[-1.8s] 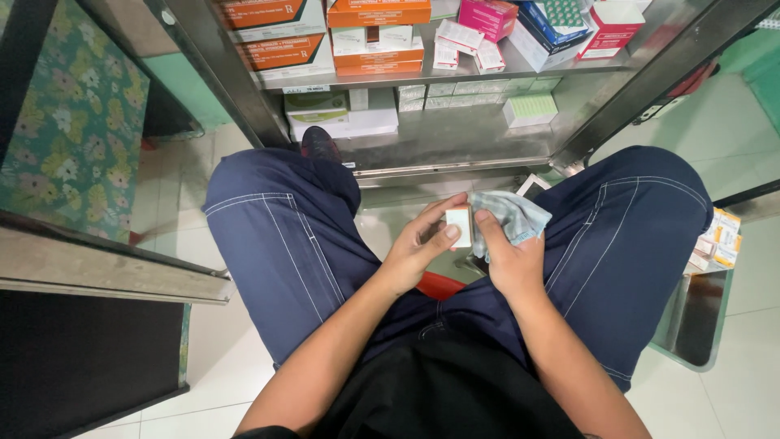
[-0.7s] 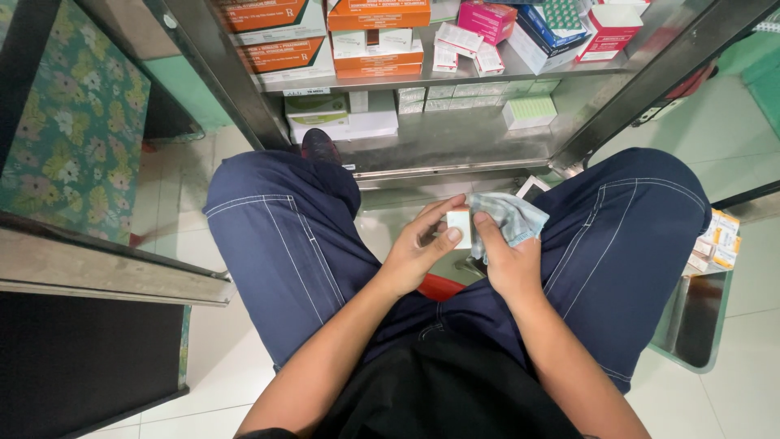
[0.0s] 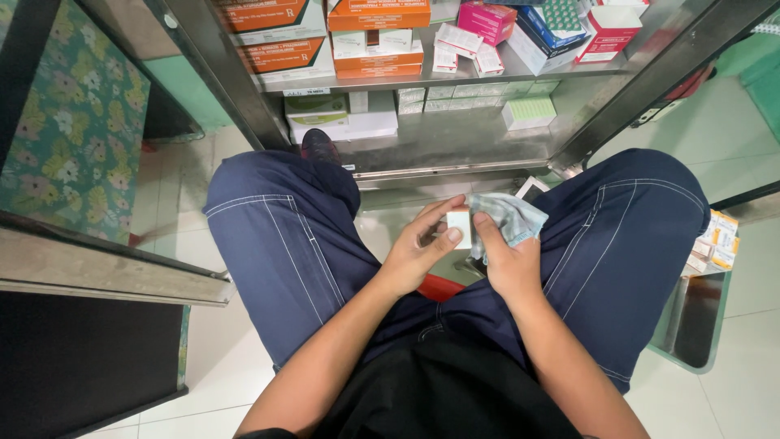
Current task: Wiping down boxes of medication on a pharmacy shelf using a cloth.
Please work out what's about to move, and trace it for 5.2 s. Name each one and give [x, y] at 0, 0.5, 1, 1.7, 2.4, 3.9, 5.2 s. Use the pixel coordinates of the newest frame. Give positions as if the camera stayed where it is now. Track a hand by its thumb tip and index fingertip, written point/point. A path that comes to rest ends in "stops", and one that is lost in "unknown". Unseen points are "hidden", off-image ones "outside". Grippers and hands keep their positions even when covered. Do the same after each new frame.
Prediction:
left hand: [460, 232]/[463, 196] [459, 231]/[462, 196] [459, 231]/[463, 197] [465, 231]/[453, 195] [465, 231]/[453, 195] [462, 232]/[450, 198] [474, 259]/[457, 199]
right hand: [474, 219]/[475, 211] [474, 220]/[476, 209] [471, 217]/[475, 209] [473, 225]/[477, 216] [474, 222]/[477, 233] [475, 220]/[476, 222] [473, 219]/[478, 218]

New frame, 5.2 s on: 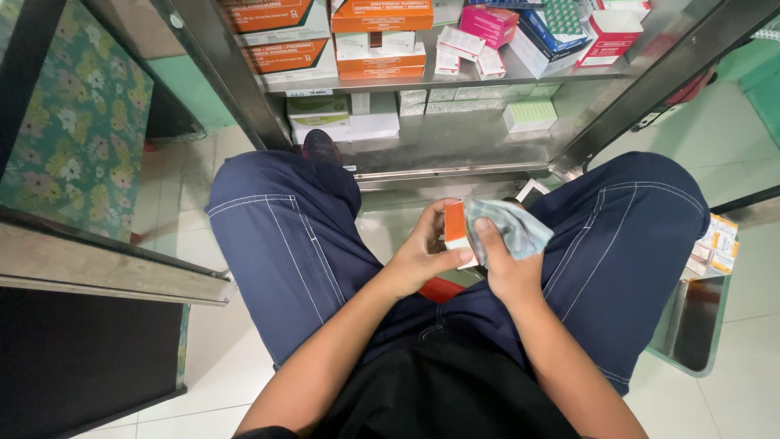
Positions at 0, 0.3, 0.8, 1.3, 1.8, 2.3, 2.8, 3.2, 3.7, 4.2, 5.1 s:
small orange and white medicine box: [458, 232] [455, 233] [453, 231] [459, 230] [448, 218] [463, 226] [454, 222] [451, 218] [453, 220] [453, 236] [451, 232]
left hand: [474, 260]/[458, 201] [468, 261]/[460, 202] [460, 252]/[449, 199] [460, 251]/[456, 197] [449, 231]/[448, 192] [473, 250]/[453, 194] [453, 242]/[450, 191] [463, 242]/[444, 186] [461, 243]/[448, 190] [471, 259]/[465, 206] [458, 237]/[459, 206]
right hand: [474, 220]/[478, 220] [474, 220]/[476, 218] [471, 222]/[474, 221] [487, 217]/[485, 218] [470, 210]/[476, 209] [476, 215]/[480, 213] [473, 211]/[483, 205] [468, 220]/[474, 219] [478, 213]/[481, 211] [469, 215]/[474, 211] [477, 214]/[481, 213]

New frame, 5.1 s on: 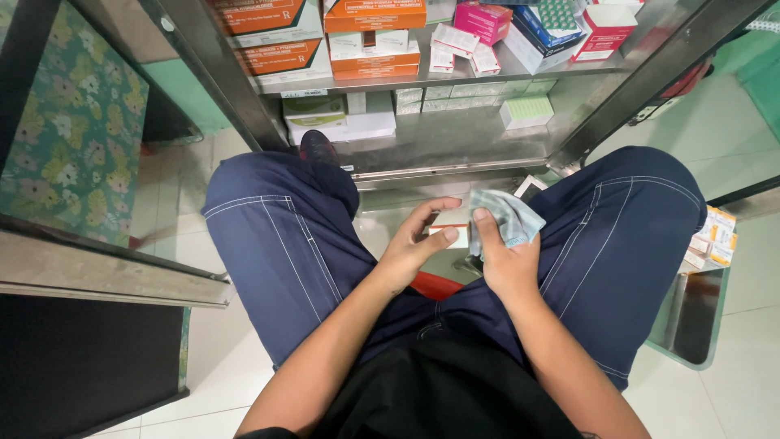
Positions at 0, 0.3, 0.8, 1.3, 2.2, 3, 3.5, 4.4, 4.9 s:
small orange and white medicine box: [448, 229] [447, 222] [468, 227] [466, 229] [461, 218] [458, 218] [453, 216] [441, 215] [440, 218]
light blue cloth: [506, 218] [508, 210] [523, 212] [517, 213] [507, 213] [506, 212] [508, 222] stops
left hand: [456, 234]/[456, 202] [441, 225]/[454, 200] [467, 244]/[460, 198] [472, 253]/[457, 202] [466, 244]/[447, 191] [461, 245]/[448, 187] [453, 239]/[446, 186] [437, 219]/[445, 189] [434, 217]/[443, 194]
right hand: [474, 210]/[478, 209] [478, 199]/[485, 205] [491, 202]/[498, 196] [483, 206]/[489, 203] [472, 208]/[482, 201] [473, 207]/[481, 200] [467, 218]/[475, 208] [469, 209]/[477, 204] [469, 215]/[473, 217]

